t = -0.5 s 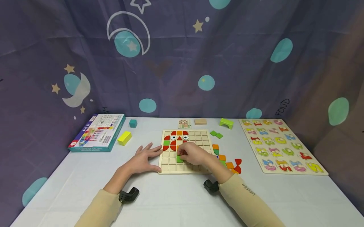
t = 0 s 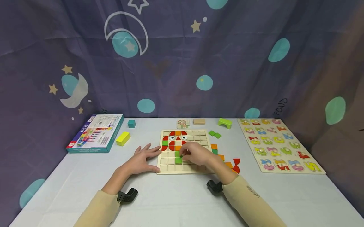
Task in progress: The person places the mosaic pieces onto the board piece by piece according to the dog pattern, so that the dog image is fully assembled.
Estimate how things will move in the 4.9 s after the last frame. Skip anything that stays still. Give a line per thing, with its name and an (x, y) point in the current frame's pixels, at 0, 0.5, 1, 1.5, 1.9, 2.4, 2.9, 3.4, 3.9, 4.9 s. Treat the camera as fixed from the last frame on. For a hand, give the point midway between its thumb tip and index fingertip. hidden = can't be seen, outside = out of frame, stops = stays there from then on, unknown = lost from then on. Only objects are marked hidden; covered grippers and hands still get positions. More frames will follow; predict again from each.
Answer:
light green square tile: (221, 163) (221, 163) (221, 163) (221, 163) (221, 163) (221, 163) (221, 163) (221, 163) (221, 163) (213, 159)
right hand: (186, 158) (204, 153) (223, 154) (231, 156) (237, 158) (238, 159) (229, 161) (224, 163) (224, 163) (218, 158)

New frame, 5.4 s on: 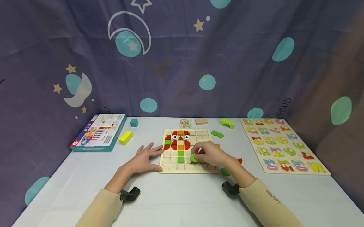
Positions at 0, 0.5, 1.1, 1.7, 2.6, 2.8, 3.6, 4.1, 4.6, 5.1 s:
light green square tile: (194, 158) (181, 165) stops
orange square tile: (217, 146) (217, 146) (217, 146) (217, 146) (217, 146) (217, 145) (203, 145) (189, 152) stops
right hand: (198, 158) (185, 164) (188, 162) (212, 146) (220, 147) (221, 146) (208, 144) (193, 151) stops

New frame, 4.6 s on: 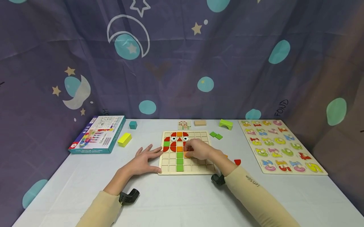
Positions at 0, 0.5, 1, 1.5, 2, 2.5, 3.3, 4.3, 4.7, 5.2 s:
orange square tile: (224, 157) (224, 157) (224, 157) (224, 156) (224, 156) (211, 154) (187, 161) stops
right hand: (191, 155) (193, 153) (214, 149) (225, 156) (226, 157) (215, 153) (191, 159) (215, 159) (228, 163) (233, 168)

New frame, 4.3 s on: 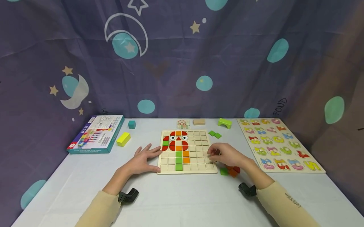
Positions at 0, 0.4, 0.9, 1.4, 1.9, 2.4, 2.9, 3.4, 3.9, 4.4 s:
orange square tile: (229, 168) (229, 168) (228, 166) (229, 165) (226, 160) (205, 154) (194, 153) stops
right hand: (214, 158) (227, 162) (232, 166) (232, 167) (230, 159) (209, 152) (198, 151) (198, 154) (213, 157) (233, 171)

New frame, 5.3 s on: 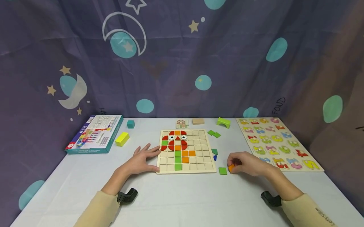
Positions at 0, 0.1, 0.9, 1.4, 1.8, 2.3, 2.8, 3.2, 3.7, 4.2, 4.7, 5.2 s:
orange square tile: (231, 168) (231, 168) (204, 157) (193, 159) stops
teal quarter-circle tile: (215, 151) (215, 151) (215, 151) (215, 151) (215, 151) (215, 151) (215, 151) (215, 151) (215, 151) (212, 150) (205, 152) (200, 153)
right hand: (235, 170) (235, 169) (209, 156) (197, 158) (196, 159) (204, 154) (217, 148) (220, 151) (221, 152) (217, 148) (210, 150) (204, 152)

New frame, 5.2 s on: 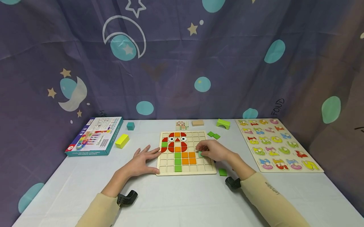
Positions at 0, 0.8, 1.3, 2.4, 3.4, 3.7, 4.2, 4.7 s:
light green square tile: (217, 136) (217, 136) (217, 136) hidden (218, 138) (219, 140) (222, 141) (213, 149)
right hand: (204, 153) (203, 155) (204, 156) (219, 142) (222, 139) (223, 141) (226, 143) (217, 147)

